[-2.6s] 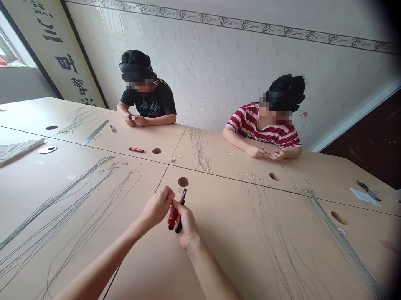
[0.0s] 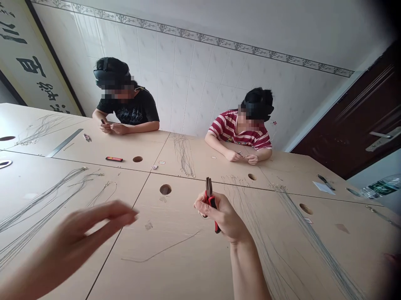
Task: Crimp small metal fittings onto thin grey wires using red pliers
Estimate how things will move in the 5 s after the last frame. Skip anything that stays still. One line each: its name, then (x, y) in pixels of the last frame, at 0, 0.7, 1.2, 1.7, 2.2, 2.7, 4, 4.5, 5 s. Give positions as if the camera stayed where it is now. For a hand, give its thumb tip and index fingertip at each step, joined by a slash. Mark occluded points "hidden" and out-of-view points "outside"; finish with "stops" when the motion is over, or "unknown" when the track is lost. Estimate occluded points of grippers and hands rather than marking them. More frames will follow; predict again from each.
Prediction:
red-handled pliers: (210, 200) (202, 192) (199, 192) (204, 188) (206, 185) (218, 181) (223, 180) (216, 182) (212, 183)
thin grey wire: (166, 249) (175, 234) (176, 231) (176, 231) (178, 228) (182, 226) stops
right hand: (195, 201)/(200, 210) (187, 199)/(196, 205) (183, 200)/(193, 204) (190, 191)/(195, 199) (190, 184)/(198, 195) (203, 176)/(202, 185) (210, 175)/(208, 186) (203, 176)/(202, 187) (199, 179)/(198, 185)

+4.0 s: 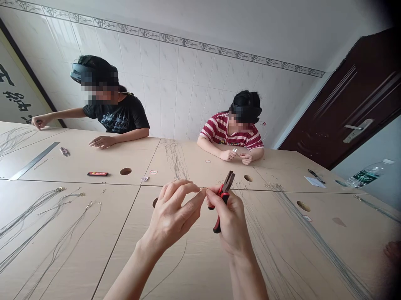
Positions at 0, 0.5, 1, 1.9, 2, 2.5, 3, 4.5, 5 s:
red-handled pliers: (223, 193) (216, 197) (212, 198) (215, 200) (214, 200) (211, 201) (212, 201) (220, 200) (221, 191)
thin grey wire: (182, 257) (181, 257) (181, 256) (182, 256) (182, 256) (181, 256) (182, 256) (183, 254) (178, 194)
left hand: (193, 198)/(208, 195) (195, 190)/(198, 191) (191, 189)/(192, 199) (190, 191)/(196, 192) (191, 192)/(196, 193) (192, 193)/(192, 204) (192, 194)/(191, 205) (190, 185)/(200, 197) (158, 202)/(138, 248)
right hand: (208, 189)/(208, 202) (201, 192)/(200, 204) (196, 195)/(196, 202) (200, 196)/(203, 205) (200, 196)/(203, 206) (198, 198)/(199, 207) (200, 198)/(203, 206) (203, 195)/(205, 203) (207, 189)/(207, 199)

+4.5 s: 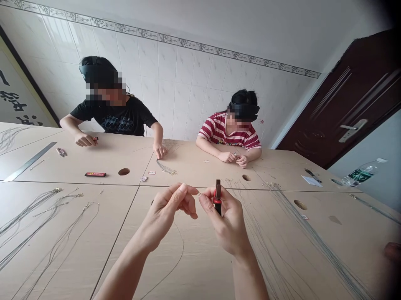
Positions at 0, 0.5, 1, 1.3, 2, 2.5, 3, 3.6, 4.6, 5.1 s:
red-handled pliers: (217, 199) (219, 191) (208, 200) (203, 218) (237, 198) (237, 190) (204, 198) (195, 213) (212, 203) (208, 204)
thin grey wire: (182, 253) (176, 194) (152, 192) (138, 197) (211, 202) (209, 209) (166, 197) (164, 204) (191, 197) (190, 197)
left hand: (188, 185)/(199, 196) (156, 202)/(137, 247) (93, 175)/(84, 148) (87, 176)/(105, 153) (202, 195)/(209, 221) (219, 235)/(209, 292) (107, 198)/(116, 230) (143, 168)/(163, 165) (185, 189)/(188, 209) (185, 193)/(185, 205)
right hand: (201, 195)/(203, 203) (205, 188)/(205, 198) (191, 199)/(194, 209) (182, 220)/(190, 229) (220, 195)/(218, 202) (224, 184)/(223, 192) (191, 192)/(193, 203) (177, 210)/(182, 221) (197, 198)/(196, 205) (195, 198)/(196, 205)

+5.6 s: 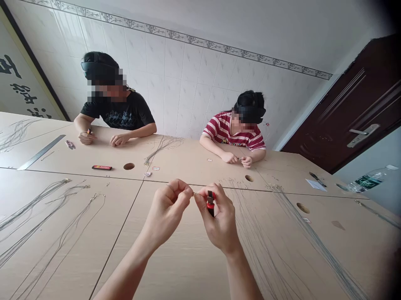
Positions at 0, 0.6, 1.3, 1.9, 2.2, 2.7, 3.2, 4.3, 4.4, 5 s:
red-handled pliers: (210, 202) (210, 202) (215, 201) (215, 200) (215, 200) (220, 203) (225, 202) (227, 202) (230, 202) (268, 192)
thin grey wire: (194, 194) (193, 196) (195, 196) (196, 196) (197, 195) (204, 203) (203, 201) (207, 209) (207, 205) (179, 182)
left hand: (189, 189)/(187, 201) (190, 189)/(188, 202) (194, 194)/(196, 200) (195, 195)/(198, 203) (195, 192)/(199, 200) (210, 211)/(203, 229) (204, 202)/(196, 226) (207, 238)/(244, 263) (208, 227)/(233, 242) (75, 168)/(82, 170)
right hand: (198, 197)/(201, 204) (198, 197)/(201, 206) (199, 196)/(202, 207) (199, 196)/(203, 207) (200, 196)/(204, 207) (206, 196)/(207, 205) (209, 195)/(210, 201) (213, 193)/(212, 202) (215, 193)/(215, 200) (251, 181)/(250, 189)

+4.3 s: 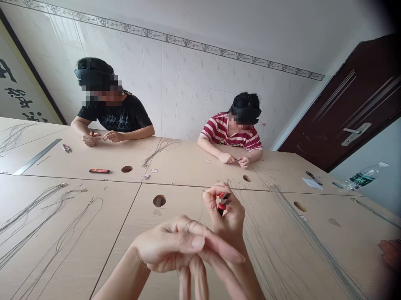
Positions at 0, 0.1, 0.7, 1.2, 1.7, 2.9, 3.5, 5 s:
red-handled pliers: (223, 203) (226, 203) (262, 192) (219, 205) (218, 206) (225, 196) (221, 198) (207, 207)
thin grey wire: (203, 209) (204, 205) (176, 184) (189, 220) (174, 196) (202, 210) (185, 206) (189, 197)
left hand: (202, 238)/(239, 261) (204, 227)/(229, 241) (72, 172)/(79, 174) (192, 194)/(198, 186) (118, 195)/(159, 232) (204, 229)/(204, 287) (153, 226)/(170, 261) (183, 192)/(179, 206)
right hand: (209, 194)/(208, 203) (212, 194)/(211, 201) (246, 181)/(245, 189) (209, 198)/(208, 204) (206, 202)/(205, 207) (212, 189)/(211, 198) (208, 191)/(207, 200) (195, 200)/(194, 206)

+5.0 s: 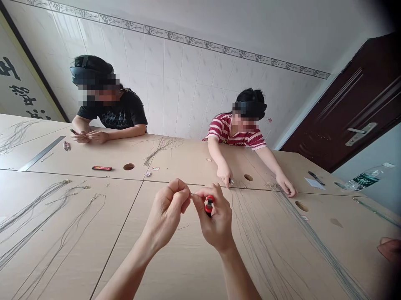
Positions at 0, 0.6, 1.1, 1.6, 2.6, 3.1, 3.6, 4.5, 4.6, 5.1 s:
red-handled pliers: (209, 204) (208, 204) (210, 205) (207, 199) (208, 197) (196, 196) (196, 195) (198, 194) (198, 194) (203, 193)
thin grey wire: (191, 195) (191, 197) (192, 196) (178, 219) (183, 218) (179, 220) (187, 219) (190, 230) (190, 232) (196, 233)
left hand: (185, 190)/(181, 203) (186, 192)/(183, 204) (188, 192)/(186, 205) (180, 188)/(179, 199) (187, 193)/(183, 201) (178, 186)/(177, 195) (185, 191)/(184, 199) (191, 192)/(187, 205) (193, 192)/(182, 206) (194, 190)/(179, 208)
right hand: (197, 198)/(196, 203) (197, 199)/(197, 204) (199, 199)/(200, 207) (195, 195)/(194, 191) (198, 193)/(199, 198) (194, 201)/(192, 204) (193, 200)/(195, 205) (192, 197)/(198, 206) (193, 197)/(200, 207) (195, 195)/(203, 207)

